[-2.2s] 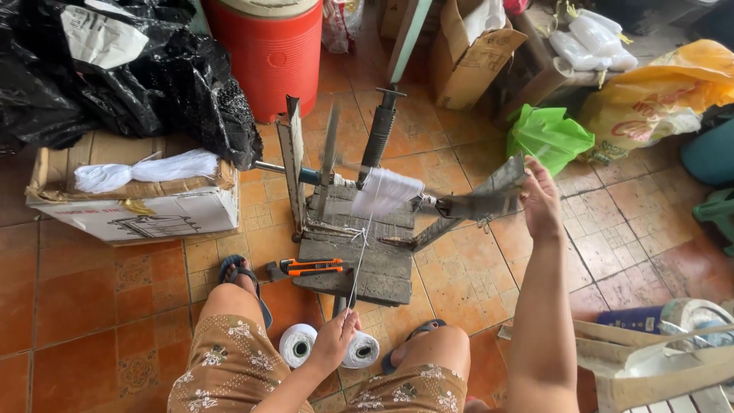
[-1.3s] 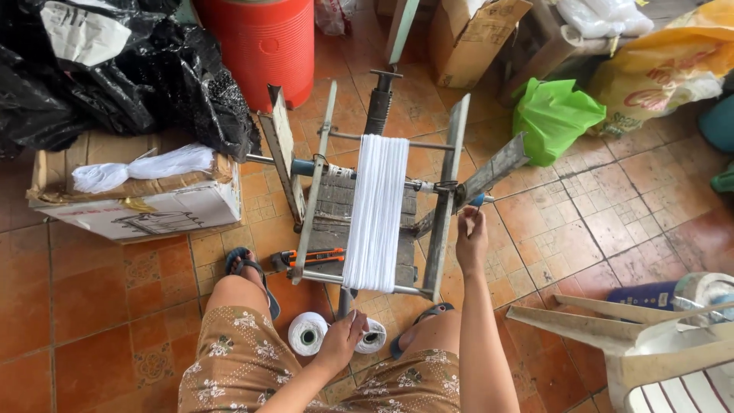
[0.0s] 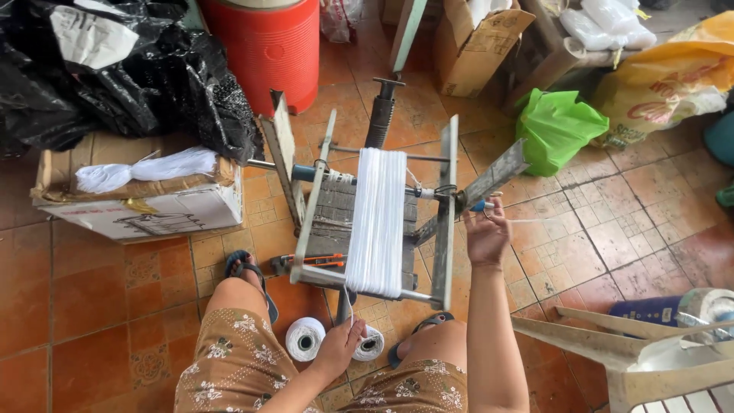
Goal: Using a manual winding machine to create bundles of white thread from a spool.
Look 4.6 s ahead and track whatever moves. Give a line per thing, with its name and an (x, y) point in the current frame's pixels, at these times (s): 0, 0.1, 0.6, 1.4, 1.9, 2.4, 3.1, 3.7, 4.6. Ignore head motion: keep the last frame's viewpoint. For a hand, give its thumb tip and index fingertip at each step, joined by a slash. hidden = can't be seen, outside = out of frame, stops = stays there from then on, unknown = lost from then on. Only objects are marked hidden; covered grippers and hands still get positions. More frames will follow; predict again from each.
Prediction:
metal winding reel with white thread bundle: (377, 218) (376, 209) (378, 209) (378, 204) (391, 157) (392, 208) (384, 219) (383, 191) (380, 214)
thin wire crank handle: (518, 220) (493, 212) (498, 230) (494, 227) (510, 188) (506, 198) (501, 217) (511, 218) (499, 214)
white thread strand: (349, 304) (342, 311) (341, 318) (352, 294) (355, 270) (362, 270) (359, 289) (362, 268) (372, 291)
left hand: (362, 320)/(363, 339) (359, 323)/(362, 342) (356, 332)/(356, 353) (355, 312)/(357, 330) (355, 310)/(357, 328) (353, 310)/(356, 329) (358, 309)/(359, 326) (362, 307)/(363, 327) (369, 308)/(370, 326)
right hand: (490, 217)/(497, 201) (510, 220)/(510, 206) (520, 239)/(505, 236) (522, 240)/(507, 240) (524, 176)/(519, 185) (541, 179)/(527, 199) (538, 206)/(527, 223) (521, 217)/(517, 224) (529, 209)/(512, 218)

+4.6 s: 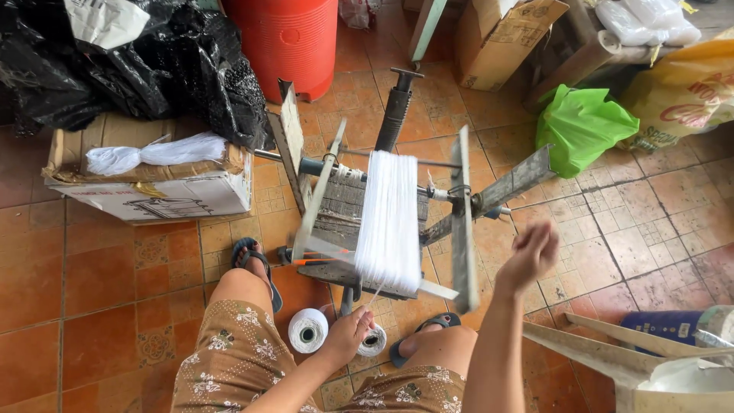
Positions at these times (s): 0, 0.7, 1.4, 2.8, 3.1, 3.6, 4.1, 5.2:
metal winding reel with white thread bundle: (389, 218) (392, 219) (388, 219) (391, 205) (415, 173) (390, 219) (399, 190) (394, 199)
thin wire crank handle: (515, 227) (511, 236) (508, 235) (519, 239) (529, 193) (496, 234) (483, 231) (500, 241)
white thread strand: (375, 296) (374, 298) (370, 306) (369, 291) (392, 257) (379, 306) (386, 262) (345, 311)
left hand: (371, 314)/(371, 331) (372, 313)/(370, 332) (370, 315)/(369, 333) (374, 313)/(374, 331) (375, 311)/(374, 329) (377, 317)/(375, 335) (375, 315)/(375, 333) (331, 344)/(332, 356)
right hand: (548, 225)/(528, 233) (542, 225)/(532, 241) (540, 233)/(535, 249) (523, 229)/(521, 230) (536, 189)/(534, 201) (539, 233)/(529, 246) (499, 221)/(474, 215) (530, 236)/(519, 238)

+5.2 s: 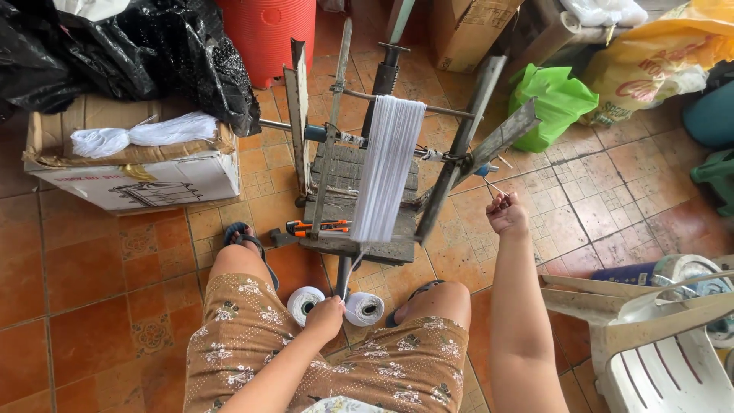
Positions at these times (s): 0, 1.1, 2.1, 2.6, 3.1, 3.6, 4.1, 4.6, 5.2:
metal winding reel with white thread bundle: (387, 169) (396, 150) (390, 163) (391, 160) (387, 160) (393, 156) (388, 173) (391, 159) (387, 155)
thin wire crank handle: (494, 189) (483, 172) (483, 172) (483, 172) (483, 172) (483, 172) (508, 132) (506, 172) (500, 177)
white thread strand: (353, 270) (357, 239) (357, 239) (357, 239) (367, 218) (391, 192) (375, 255) (388, 211) (390, 216)
left hand: (340, 304)/(341, 315) (385, 177)/(371, 156) (388, 183)/(386, 192) (385, 187)/(384, 192) (353, 226)/(356, 221) (387, 230)/(388, 237) (374, 274)/(374, 283) (371, 268)/(372, 276) (378, 268)/(378, 281)
right hand: (514, 194)/(505, 196) (386, 171)/(403, 162) (380, 166)/(382, 170) (398, 168)/(398, 173) (447, 196)/(461, 198) (508, 199)/(512, 196) (519, 187)/(509, 184) (508, 198)/(502, 192) (505, 180)/(508, 178)

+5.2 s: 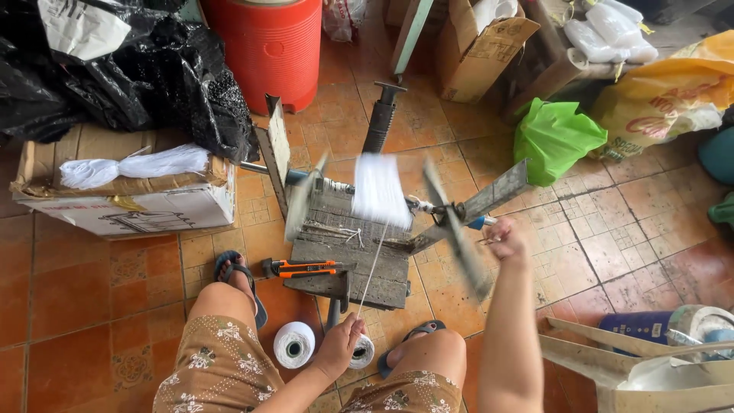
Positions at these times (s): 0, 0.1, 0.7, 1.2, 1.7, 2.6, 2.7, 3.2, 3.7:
metal winding reel with white thread bundle: (381, 193) (377, 205) (380, 193) (396, 171) (372, 225) (395, 162) (384, 165) (397, 185) (373, 228)
thin wire crank handle: (490, 237) (484, 238) (491, 239) (507, 215) (498, 249) (513, 214) (508, 211) (508, 216) (498, 245)
white thread strand: (373, 270) (364, 288) (376, 271) (386, 269) (368, 317) (384, 264) (371, 283) (389, 268) (375, 314)
left hand: (361, 321)/(362, 333) (361, 323)/(362, 335) (364, 326)/(362, 315) (370, 326)/(369, 337) stops
right hand: (503, 225)/(506, 223) (511, 256)/(501, 246) (524, 224)/(511, 222) (557, 183)/(541, 199) (544, 268)/(523, 264) (545, 197)/(528, 206) (532, 193)/(519, 201) (534, 191)/(519, 207) (543, 251)/(522, 249)

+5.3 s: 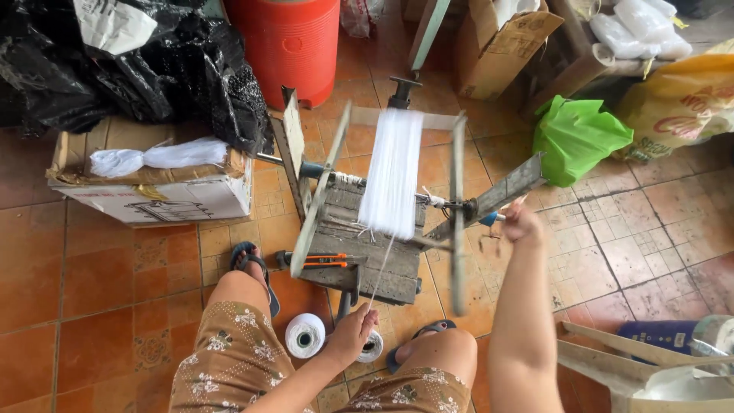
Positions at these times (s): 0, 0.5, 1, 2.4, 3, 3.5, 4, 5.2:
metal winding reel with white thread bundle: (392, 178) (404, 174) (390, 180) (388, 188) (386, 196) (392, 187) (387, 195) (380, 209)
thin wire crank handle: (505, 215) (522, 205) (507, 208) (490, 237) (475, 262) stops
white thread strand: (381, 273) (388, 249) (376, 261) (351, 292) (284, 311) (293, 299) (293, 299) (300, 348)
left hand: (375, 312)/(375, 324) (372, 310)/(372, 323) (371, 308)/(370, 321) (339, 325)/(337, 342) (334, 286)/(333, 266) (376, 212)/(367, 194) (381, 212)/(375, 203) (344, 285)/(349, 269)
right hand: (509, 186)/(499, 196) (564, 189)/(541, 203) (528, 202)/(519, 203) (501, 254)/(499, 245) (476, 266)/(459, 262) (382, 206)/(401, 199) (387, 211)/(389, 203) (378, 201)/(369, 214)

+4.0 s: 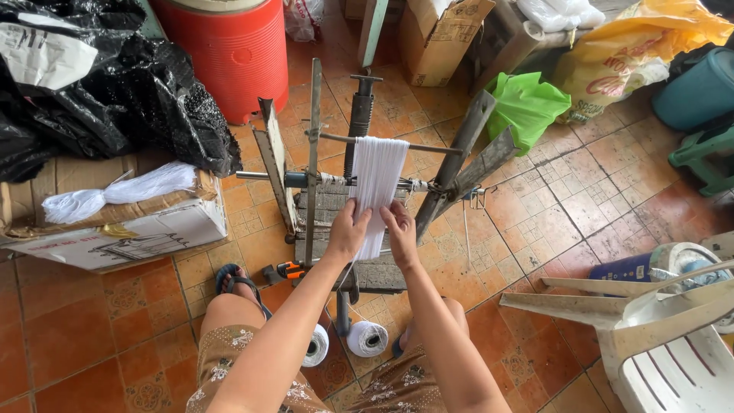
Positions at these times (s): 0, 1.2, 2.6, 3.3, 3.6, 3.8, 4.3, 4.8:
metal winding reel with white thread bundle: (375, 192) (372, 206) (373, 187) (372, 186) (374, 186) (376, 196) (381, 218) (368, 178)
thin wire crank handle: (467, 233) (467, 233) (467, 233) (467, 233) (468, 240) (478, 258) (513, 180) (487, 192)
white thread strand: (346, 275) (354, 343) (376, 256) (374, 275) (371, 280) (369, 301) (385, 283) (384, 245)
left hand: (374, 208)/(364, 201) (350, 285)/(352, 270) (361, 287)/(371, 301) (363, 306)/(367, 324) (360, 312)/(363, 328) (361, 315)/(365, 332) (370, 305)/(372, 323) (368, 301)/(371, 319)
right hand: (379, 207)/(378, 199) (369, 199)/(361, 213) (496, 220)/(502, 215) (446, 217)/(441, 216) (455, 254)/(462, 239) (480, 267)/(471, 245) (539, 163)/(525, 163) (501, 194)/(496, 188)

